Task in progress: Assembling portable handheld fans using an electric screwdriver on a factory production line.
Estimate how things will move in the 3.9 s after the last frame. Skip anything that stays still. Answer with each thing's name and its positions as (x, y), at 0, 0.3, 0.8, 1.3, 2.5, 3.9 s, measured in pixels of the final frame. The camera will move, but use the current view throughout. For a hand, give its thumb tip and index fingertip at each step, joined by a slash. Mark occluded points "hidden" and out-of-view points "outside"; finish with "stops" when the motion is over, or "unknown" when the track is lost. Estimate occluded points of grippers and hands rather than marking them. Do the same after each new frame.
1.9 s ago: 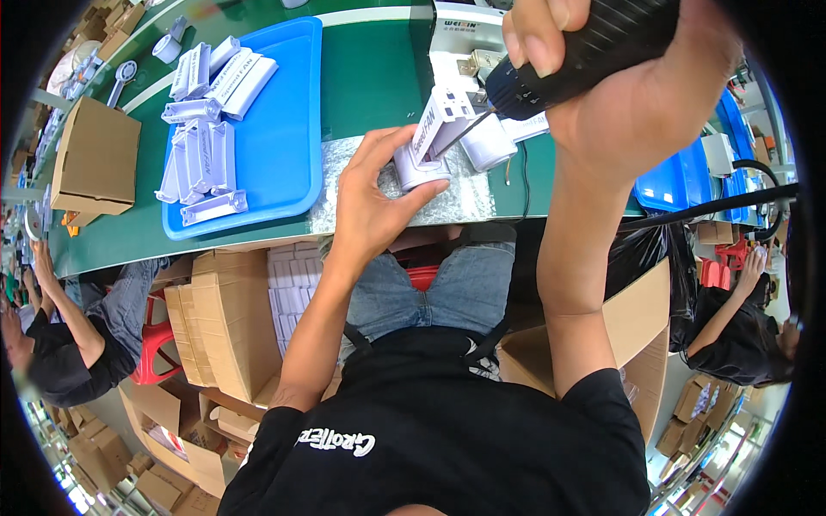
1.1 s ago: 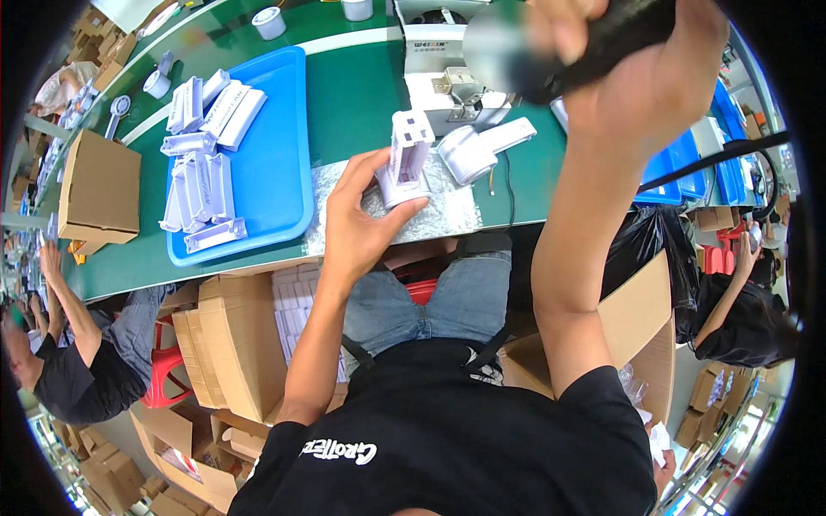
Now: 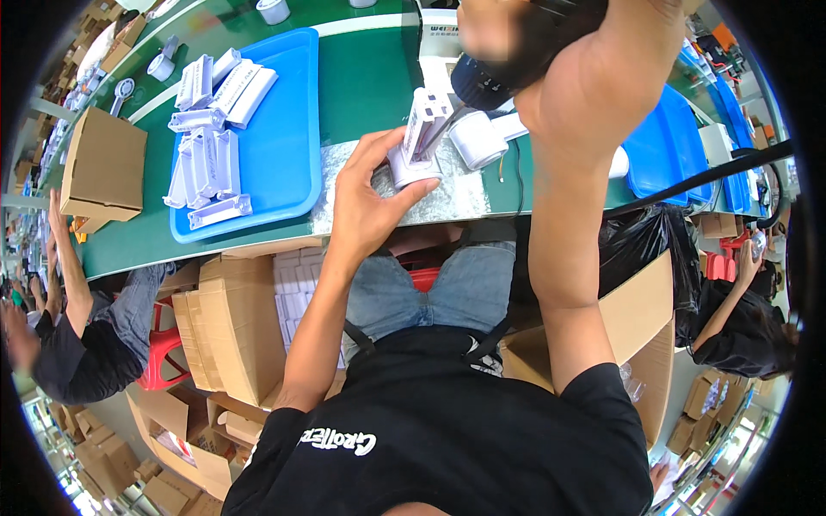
black electric screwdriver: (529, 45) (511, 39) (503, 39) (482, 40) (601, 41) (706, 93)

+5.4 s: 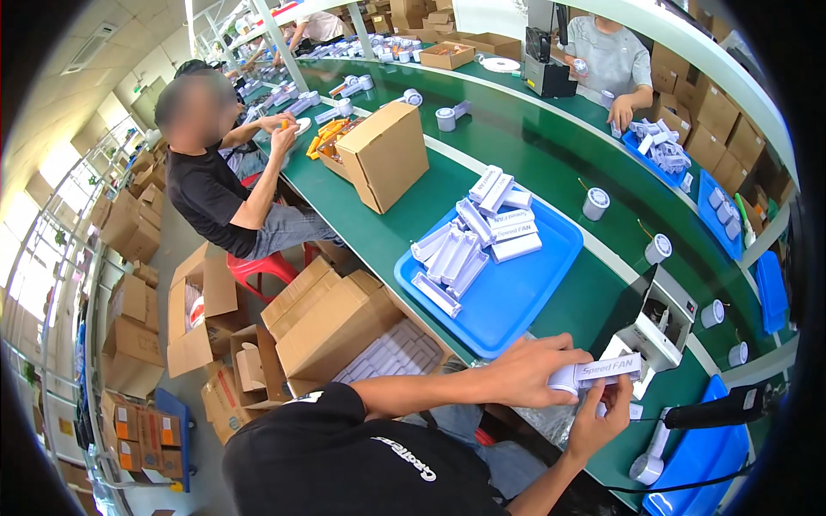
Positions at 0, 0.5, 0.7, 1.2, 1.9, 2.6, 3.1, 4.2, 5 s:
white handheld fan: (594, 374) (591, 340) (587, 348) (597, 313) (535, 157) (524, 160) stops
left hand: (565, 399)/(587, 360) (582, 373)/(589, 339) (583, 376)/(591, 353) (576, 348)/(585, 318) (539, 165)/(518, 148) (507, 210)/(502, 187) (464, 272)/(465, 253) (459, 262)/(462, 253) (518, 254)/(525, 234)
right hand: (603, 379)/(609, 377) (592, 388)/(598, 391) (581, 388)/(597, 384) (551, 388)/(565, 376) (520, 377)/(524, 374) (525, 369)/(526, 371) stops

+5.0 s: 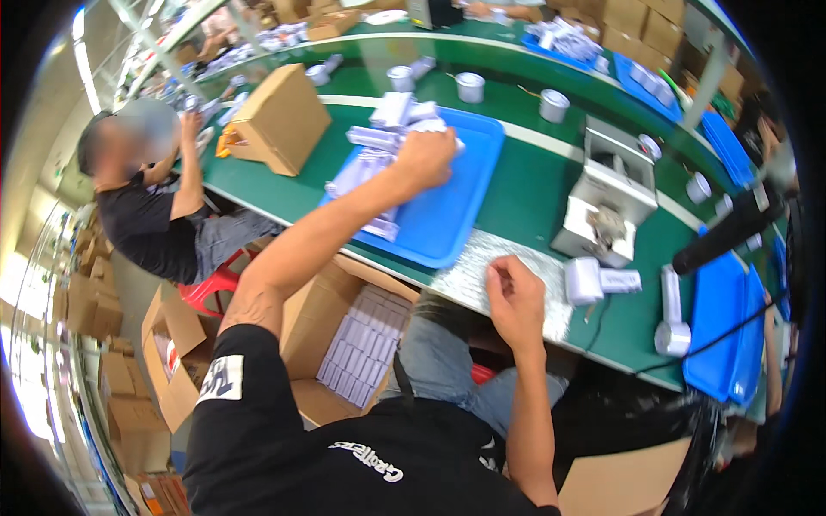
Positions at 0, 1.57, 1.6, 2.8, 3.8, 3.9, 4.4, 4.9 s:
white handheld fan: (599, 280) (599, 280) (599, 280) (599, 280) (588, 293) (564, 282) (563, 281) (557, 283)
white fan handle shell: (445, 146) (475, 312) (481, 319) (549, 365) (634, 359) (620, 348) (631, 345) (612, 328)
left hand: (440, 166)/(441, 143) (470, 205)/(461, 216) (466, 200)/(460, 213) (516, 114)/(498, 120) (553, 313)/(581, 272) (528, 309)/(552, 268) (537, 304)/(549, 266) (532, 319)/(551, 268)
right hand: (491, 272)/(493, 273) (473, 321)/(485, 295) (478, 329)/(492, 303) (555, 371)/(545, 343) (627, 364)/(644, 334) (614, 358)/(631, 328) (633, 349)/(637, 321) (613, 332)/(622, 307)

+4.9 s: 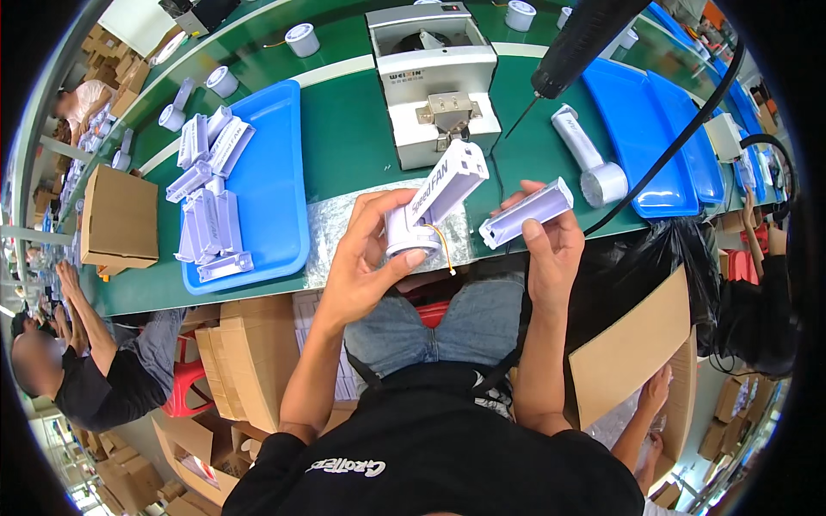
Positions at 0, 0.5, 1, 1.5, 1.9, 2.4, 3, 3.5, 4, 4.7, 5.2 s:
black electric screwdriver: (583, 39) (583, 39) outside (672, 51) (483, 2) (573, 36) (527, 52) hidden (572, 9) (512, 19) (554, 95)
white handheld fan: (432, 204) (427, 211) (427, 198) (427, 193) (431, 193) (439, 188) (441, 181) (438, 204) (434, 187) stops
white fan handle shell: (527, 214) (541, 158) stops
left hand: (427, 257)/(416, 192) (426, 249)/(417, 194) (433, 226)/(417, 192) (446, 237)/(427, 182) (447, 237)/(428, 182) (453, 233)/(433, 175) (457, 227)/(432, 171) (457, 236)/(434, 180) (451, 230)/(431, 176) (450, 233)/(430, 177) (454, 228)/(428, 170)
right hand: (530, 220)/(527, 184) (532, 164)/(554, 153) (538, 6)/outside (725, 61)/outside unknown

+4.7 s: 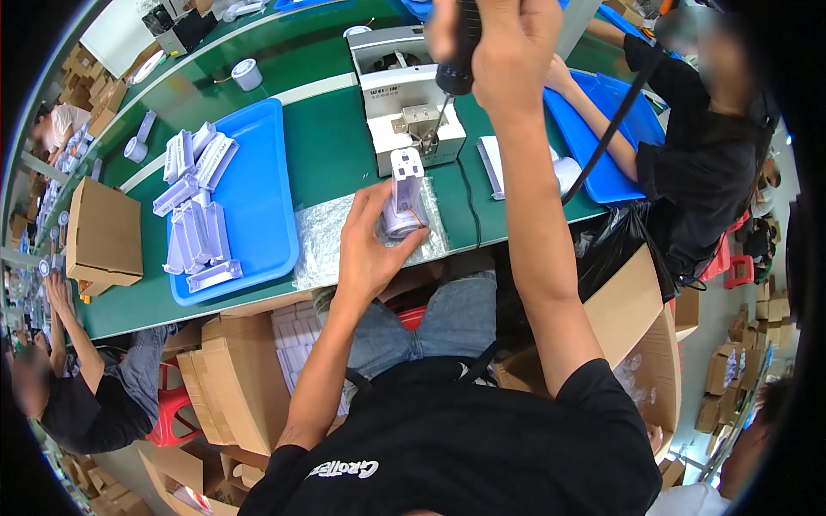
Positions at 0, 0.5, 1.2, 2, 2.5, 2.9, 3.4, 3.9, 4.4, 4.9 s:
black electric screwdriver: (461, 45) (495, 94) (437, 104) (538, 71) (532, 54) (532, 54) (502, 59) (469, 66) (536, 38) (536, 38)
white handheld fan: (405, 193) (406, 188) (408, 193) (360, 206) (323, 148) (201, 87) (193, 93) (184, 100) (172, 110) (172, 110)
round white fan head with wire: hidden hidden (336, 43) (336, 43) (336, 43) (336, 43) (205, 86) (250, 34) (367, 231) (393, 234)
left hand: (420, 234)/(398, 185) (423, 229)/(396, 178) (425, 231)/(399, 179) (399, 232)/(373, 197) (323, 190)/(295, 120) (203, 93)/(202, 94) (211, 90)/(206, 98) (221, 60)/(225, 51) (383, 247)/(391, 212) (399, 250)/(404, 221)
right hand: outside (623, 58)/outside (423, 54)/(431, 17) (461, 158)/(471, 125) (457, 193)/(450, 191) (476, 200)/(471, 190) (439, 189)/(449, 181) (434, 193)/(441, 172) (464, 193)/(462, 169) (464, 184)/(466, 169)

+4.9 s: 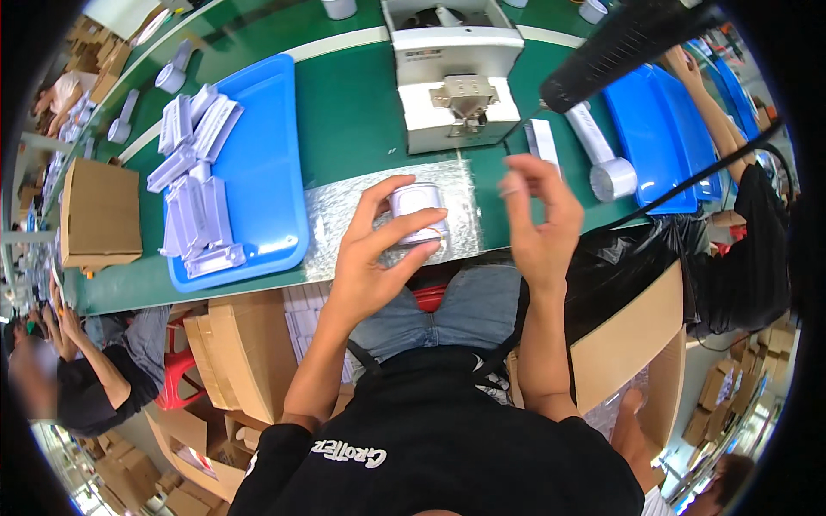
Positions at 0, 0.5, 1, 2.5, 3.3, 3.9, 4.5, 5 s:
black electric screwdriver: (619, 49) (619, 49) (619, 49) (619, 49) (619, 49) (619, 49) (619, 49) (667, 70)
white fan handle shell: (543, 146) (543, 146) (543, 146) (455, 191) (425, 214) (453, 186) (460, 192) (438, 189)
round white fan head with wire: (417, 214) (390, 226) (404, 210) (420, 207) (437, 217) (438, 220) (438, 222) (432, 216)
left hand: (426, 246)/(435, 214) (409, 259)/(415, 229) (420, 243)/(425, 209) (440, 239)/(412, 180) (449, 239)/(423, 193) (451, 233)/(435, 178) stops
right hand: (510, 178)/(515, 161) (490, 181)/(491, 187) (529, 245)/(539, 201) (508, 186)/(434, 159) (468, 236)/(411, 176) (455, 196)/(470, 178) (480, 257)/(477, 229) (650, 71)/(625, 24)

